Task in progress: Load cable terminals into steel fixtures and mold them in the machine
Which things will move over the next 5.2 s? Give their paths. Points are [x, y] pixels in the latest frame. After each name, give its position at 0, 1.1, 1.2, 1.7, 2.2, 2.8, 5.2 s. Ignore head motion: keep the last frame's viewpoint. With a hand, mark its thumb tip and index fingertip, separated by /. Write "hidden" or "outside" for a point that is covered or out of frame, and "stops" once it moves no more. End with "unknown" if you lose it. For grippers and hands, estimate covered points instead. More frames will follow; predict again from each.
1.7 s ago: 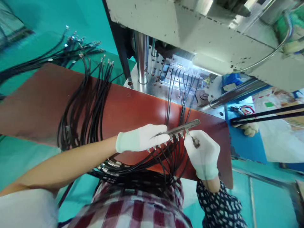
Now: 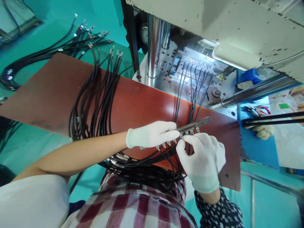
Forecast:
steel fixture bar: [184, 129] [183, 129] [183, 128] [182, 128] [181, 128] [190, 134] [180, 126]
steel fixture bar: [198, 67] [198, 67] [198, 67] [198, 67] [198, 67] [198, 67] [184, 95]
bundle of black cables with terminals: [145, 172] [142, 171] [143, 171] [143, 172] [142, 173] [142, 175] [141, 180]
bundle of black cables with terminals: [101, 115] [101, 115] [101, 115] [101, 115] [101, 115] [101, 115] [90, 142]
left hand: [182, 133]/[168, 138] [180, 131]/[167, 136] [180, 132]/[167, 136] [180, 131]/[167, 136] [180, 131]/[167, 136] [196, 140]/[180, 141] [113, 98]/[114, 98]
right hand: [184, 138]/[184, 141] [172, 143]/[174, 147] [172, 141]/[174, 148] [168, 144]/[168, 148] [162, 148]/[162, 152] [217, 132]/[206, 129] [183, 99]/[189, 103]

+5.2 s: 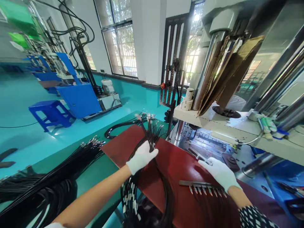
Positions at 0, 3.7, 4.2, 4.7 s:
steel fixture bar: [200, 185] [200, 185] [200, 185] [209, 187]
steel fixture bar: [201, 157] [206, 167] stops
bundle of black cables with terminals: [169, 212] [169, 212] [169, 212] outside
left hand: [158, 150]/[157, 150] [191, 162]/[190, 160] [192, 160]/[191, 160] [208, 192]/[202, 187]

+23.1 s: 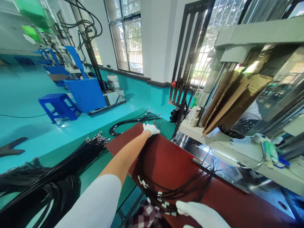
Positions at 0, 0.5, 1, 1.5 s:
bundle of black cables with terminals: [152, 187] [152, 215] outside outside
left hand: [163, 128]/[157, 126] [200, 124]/[211, 137] outside [232, 164]/[241, 164]

